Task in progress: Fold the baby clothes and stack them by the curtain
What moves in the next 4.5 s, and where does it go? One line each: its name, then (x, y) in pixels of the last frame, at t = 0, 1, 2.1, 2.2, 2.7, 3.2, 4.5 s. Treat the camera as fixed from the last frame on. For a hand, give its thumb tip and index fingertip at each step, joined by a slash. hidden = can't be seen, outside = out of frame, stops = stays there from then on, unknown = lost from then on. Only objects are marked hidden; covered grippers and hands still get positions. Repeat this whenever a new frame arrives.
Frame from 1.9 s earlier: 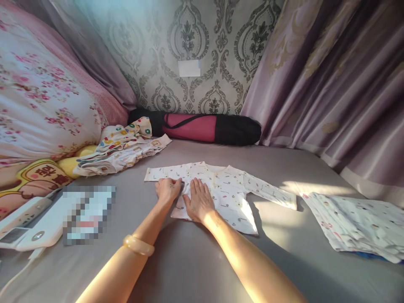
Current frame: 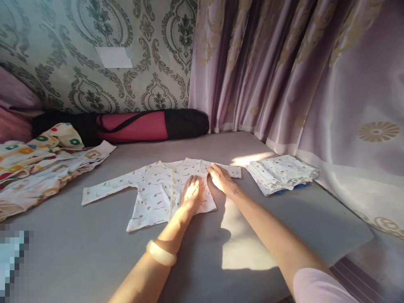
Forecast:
left hand: (200, 186)/(202, 179) (208, 192)/(200, 179) (156, 213)/(154, 196) (158, 209)/(157, 196) (169, 207)/(171, 192) (172, 215)/(178, 198) (207, 170)/(204, 163)
right hand: (213, 174)/(208, 175) (214, 176)/(207, 174) (188, 198)/(188, 184) (186, 198)/(187, 184) (174, 205)/(174, 189) (192, 202)/(191, 187) (240, 153)/(239, 154)

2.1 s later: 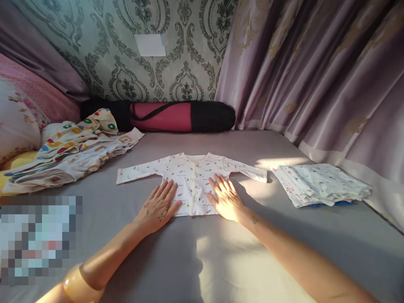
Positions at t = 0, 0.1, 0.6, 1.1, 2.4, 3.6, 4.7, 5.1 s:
left hand: (178, 203)/(176, 186) (180, 200)/(179, 187) (191, 200)/(192, 186) (192, 208)/(199, 192) (230, 169)/(226, 160) (227, 161)/(222, 157) (199, 157)/(195, 160) (190, 160)/(189, 152)
right hand: (209, 194)/(210, 180) (208, 194)/(209, 179) (196, 199)/(196, 183) (213, 199)/(212, 183) (269, 155)/(268, 156) (243, 137)/(242, 139) (219, 158)/(215, 152) (208, 161)/(209, 153)

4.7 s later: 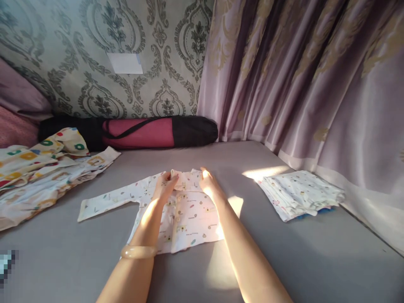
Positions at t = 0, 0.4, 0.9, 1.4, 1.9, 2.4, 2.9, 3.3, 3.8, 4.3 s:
left hand: (181, 175)/(178, 179) (171, 179)/(171, 170) (169, 186)/(174, 182) (167, 187)/(173, 182) (166, 185)/(172, 180) (165, 188)/(171, 180) (176, 179)/(182, 174) (184, 184)/(183, 177) (184, 185)/(181, 176) (186, 184)/(175, 176)
right hand: (203, 174)/(199, 168) (192, 179)/(193, 169) (187, 182)/(193, 173) (194, 182)/(198, 173) (195, 181)/(202, 172) (194, 181)/(201, 172) (209, 169)/(209, 165) (188, 185)/(189, 175) (189, 185)/(194, 173) (191, 185)/(199, 173)

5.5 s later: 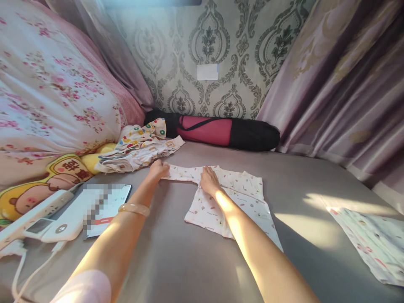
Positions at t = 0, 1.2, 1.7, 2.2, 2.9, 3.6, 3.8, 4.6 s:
left hand: (167, 165)/(165, 167) (192, 150)/(190, 153) (212, 156)/(215, 157) (206, 182)/(211, 168) (210, 174)/(213, 168) (222, 181)/(215, 172) (222, 181)/(215, 171) (218, 179)/(215, 171)
right hand: (203, 176)/(203, 168) (214, 166)/(211, 163) (249, 171)/(240, 172) (247, 184)/(242, 172) (245, 186)/(243, 172) (228, 184)/(230, 175) (233, 184)/(236, 176) (237, 185)/(242, 177)

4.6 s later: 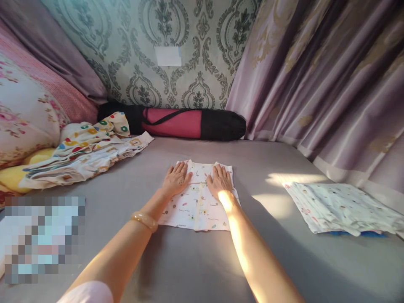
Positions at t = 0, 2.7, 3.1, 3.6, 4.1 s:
white patterned baby shirt: (200, 194) (203, 195) (204, 194) (205, 179) (204, 176)
right hand: (210, 176)/(215, 167) (256, 232)/(242, 233) (247, 221)/(238, 224) (240, 178)/(236, 182) (232, 171)/(229, 170)

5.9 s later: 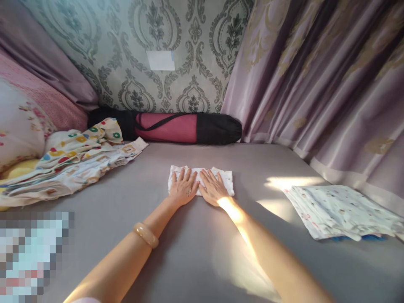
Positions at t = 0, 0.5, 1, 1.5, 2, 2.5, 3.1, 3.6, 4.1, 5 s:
white patterned baby shirt: (201, 182) (201, 182) (201, 182) (201, 182) (201, 182) (201, 182) (201, 182) (201, 182) (201, 182) (199, 226)
left hand: (198, 183)/(197, 173) (194, 182)/(190, 170) (187, 180)/(182, 170) (182, 180)/(177, 170) (200, 181)/(200, 172) (197, 180)/(196, 171) (187, 176)/(182, 166) (180, 171)/(180, 167) (182, 169)/(180, 168) (153, 240)/(168, 239)
right hand: (200, 185)/(199, 173) (209, 184)/(209, 173) (219, 181)/(221, 172) (224, 181)/(226, 172) (202, 181)/(201, 171) (206, 181)/(205, 171) (219, 178)/(219, 169) (222, 176)/(219, 170) (223, 175)/(222, 171) (254, 242)/(231, 240)

